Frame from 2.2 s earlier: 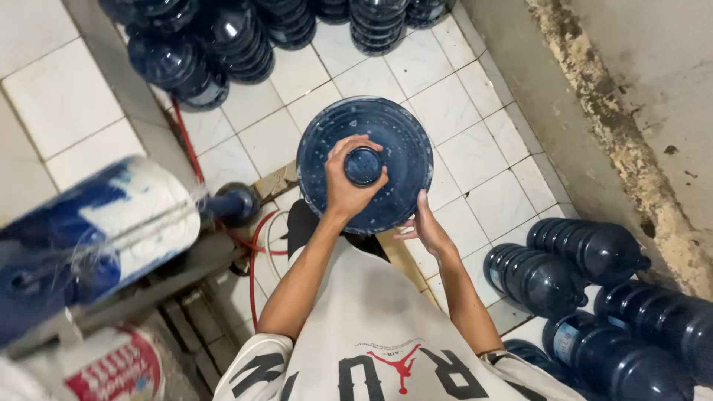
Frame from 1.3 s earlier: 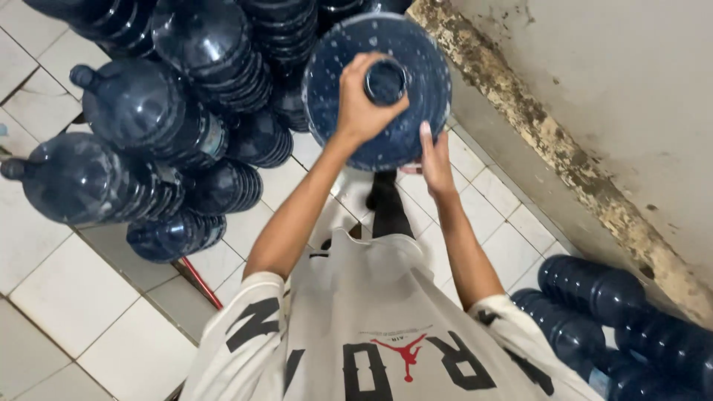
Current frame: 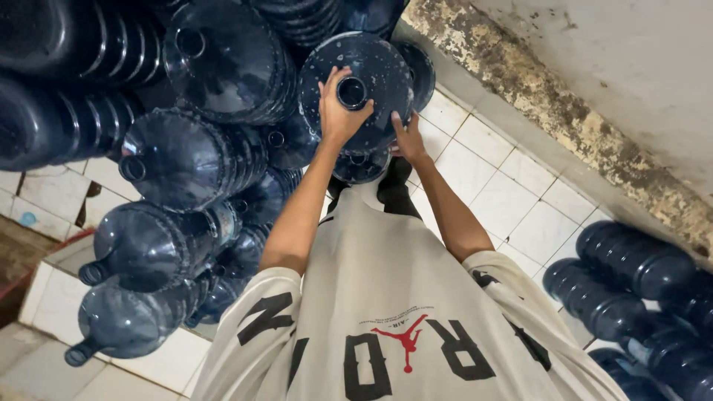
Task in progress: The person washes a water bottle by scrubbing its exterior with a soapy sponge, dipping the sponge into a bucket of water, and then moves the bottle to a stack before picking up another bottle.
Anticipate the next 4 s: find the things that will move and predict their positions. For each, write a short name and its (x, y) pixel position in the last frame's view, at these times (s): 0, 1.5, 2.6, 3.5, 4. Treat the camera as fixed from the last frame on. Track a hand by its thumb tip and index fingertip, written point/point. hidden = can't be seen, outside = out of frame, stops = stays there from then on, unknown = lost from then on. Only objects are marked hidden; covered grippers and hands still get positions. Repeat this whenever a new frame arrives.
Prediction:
blue water jug with light blue label: hidden (587, 293) (587, 293) (638, 385) outside
left hand: (370, 105)/(350, 73) (613, 307)/(625, 302) (658, 348)/(676, 348) outside outside
right hand: (395, 113)/(413, 109) (582, 360)/(583, 353) (618, 348)/(613, 345) (578, 370)/(563, 355) outside/(533, 399)

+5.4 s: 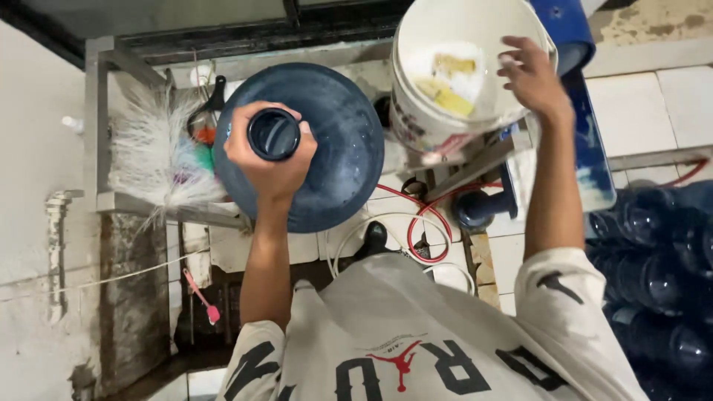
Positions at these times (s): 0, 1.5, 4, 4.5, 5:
blue water jug with light blue label: (301, 147) (312, 74) hidden (326, 93) (320, 82)
yellow sponge: (446, 97) (446, 107) (323, 96) (318, 93) (285, 84)
left hand: (305, 122)/(279, 109) outside unknown
right hand: (507, 69)/(505, 45) (449, 110)/(453, 107) (315, 105)/(309, 75) (303, 99)/(304, 70) (339, 13)/outside

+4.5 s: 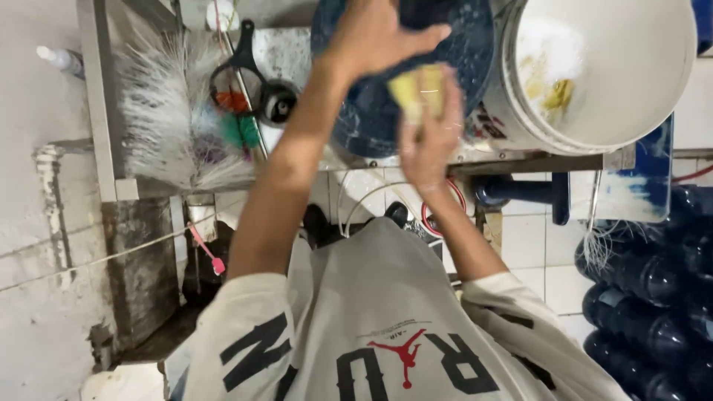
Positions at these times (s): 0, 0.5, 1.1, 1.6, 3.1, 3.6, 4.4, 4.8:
blue water jug with light blue label: (401, 69) (401, 55) (416, 60) (412, 64) (365, 49) (320, 78) (312, 84) (311, 91)
yellow sponge: (418, 89) (375, 70) (322, 46) (500, 13) (449, 107) (370, 120) (406, 80) (433, 39)
left hand: (443, 33)/(417, 2) (432, 62)/(366, 16) outside (452, 9)/outside outside (162, 42)/(169, 39) (163, 81)/(171, 77) (167, 103)/(173, 100)
right hand: (407, 101)/(418, 66) outside (341, 98)/(340, 71) (496, 40)/(495, 18) (452, 111)/(440, 111) (363, 122)/(374, 91) (399, 94)/(411, 72) (435, 62)/(449, 57)

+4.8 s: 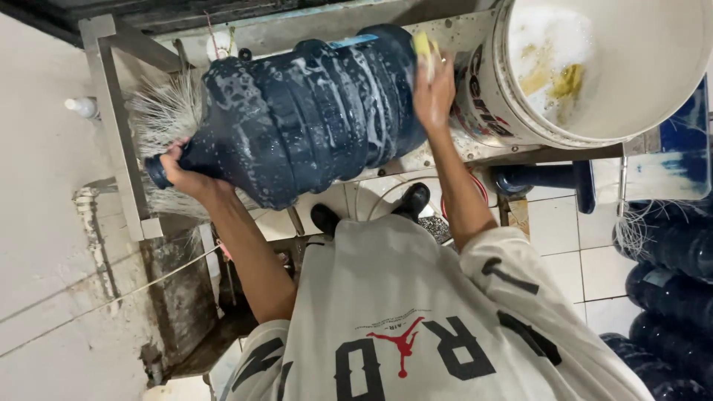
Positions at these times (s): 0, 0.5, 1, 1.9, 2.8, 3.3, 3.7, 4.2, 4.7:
blue water jug with light blue label: (306, 119) (301, 109) (309, 99) (316, 105) (315, 102) (315, 97) (309, 94) (303, 95) (300, 102)
yellow sponge: (423, 48) (415, 42) (438, 48) (396, 117) (316, 69) (266, 136) (278, 24) (365, 49) (403, 53)
left hand: (173, 152)/(178, 149) (171, 149)/(180, 148) (161, 114)/(174, 106) (171, 114)/(178, 112) (182, 105)/(188, 104) (179, 102)/(184, 102) (175, 108)/(182, 108) (169, 128)/(179, 128) (170, 137)/(181, 136)
right hand: (428, 72)/(443, 62) (415, 68)/(419, 49) (438, 48)/(443, 58) (392, 123)/(391, 100) (321, 95)/(321, 63) (268, 145)/(253, 131) (294, 59)/(291, 37) (370, 81)/(372, 58) (399, 78)/(399, 64)

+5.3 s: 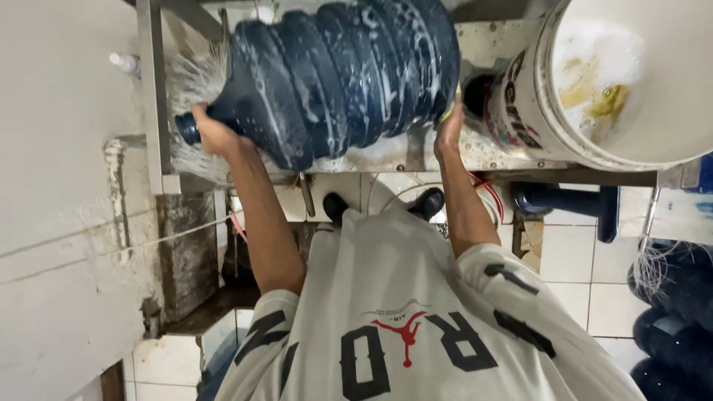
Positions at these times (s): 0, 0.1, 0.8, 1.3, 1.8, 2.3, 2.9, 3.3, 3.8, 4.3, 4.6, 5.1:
blue water jug with light blue label: (334, 84) (336, 85) (337, 83) (342, 79) (350, 74) (343, 74) (332, 82) (324, 80) (324, 84) (339, 91) stops
yellow sponge: (450, 108) (457, 102) (446, 100) (395, 97) (356, 67) (375, 61) (396, 91) (453, 52) (453, 64) (458, 21) (436, 103) (368, 89)
left hand: (200, 102)/(214, 103) (199, 96)/(213, 96) (200, 75)/(200, 69) (210, 68)/(213, 63) (221, 62)/(224, 60) (216, 65)/(217, 65) (197, 90)/(202, 87) (191, 111)/(201, 107) (191, 120)/(205, 113) (198, 93)/(209, 85) (196, 96)/(206, 91) (202, 101)/(209, 97)
right hand: (463, 90)/(453, 86) (464, 93)/(454, 91) (440, 103)/(443, 82) (403, 100)/(405, 73) (351, 79)/(346, 49) (373, 84)/(371, 61) (387, 105)/(398, 81) (438, 84)/(447, 69) (449, 83)/(440, 79) (459, 40)/(467, 39) (428, 106)/(432, 83) (361, 100)/(357, 75)

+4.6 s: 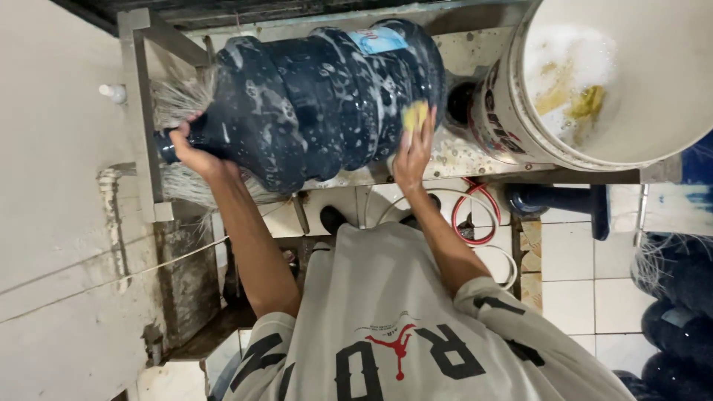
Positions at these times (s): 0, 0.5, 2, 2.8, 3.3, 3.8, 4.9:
blue water jug with light blue label: (317, 106) (318, 110) (311, 107) (315, 130) (315, 127) (326, 73) (428, 20)
yellow sponge: (416, 117) (347, 110) (355, 66) hidden hidden (439, 44) (381, 77)
left hand: (181, 126)/(190, 120) (186, 131)/(193, 126) (185, 157)/(200, 152) (192, 166)/(209, 161) (194, 160)/(213, 152) (228, 66)/(207, 51) (457, 13)/outside
right hand: (408, 121)/(411, 98) (341, 121)/(335, 97) (358, 101)/(357, 79) (409, 86)/(398, 83) (421, 108)/(407, 105) (442, 60)/(445, 51) (385, 93)/(384, 70)

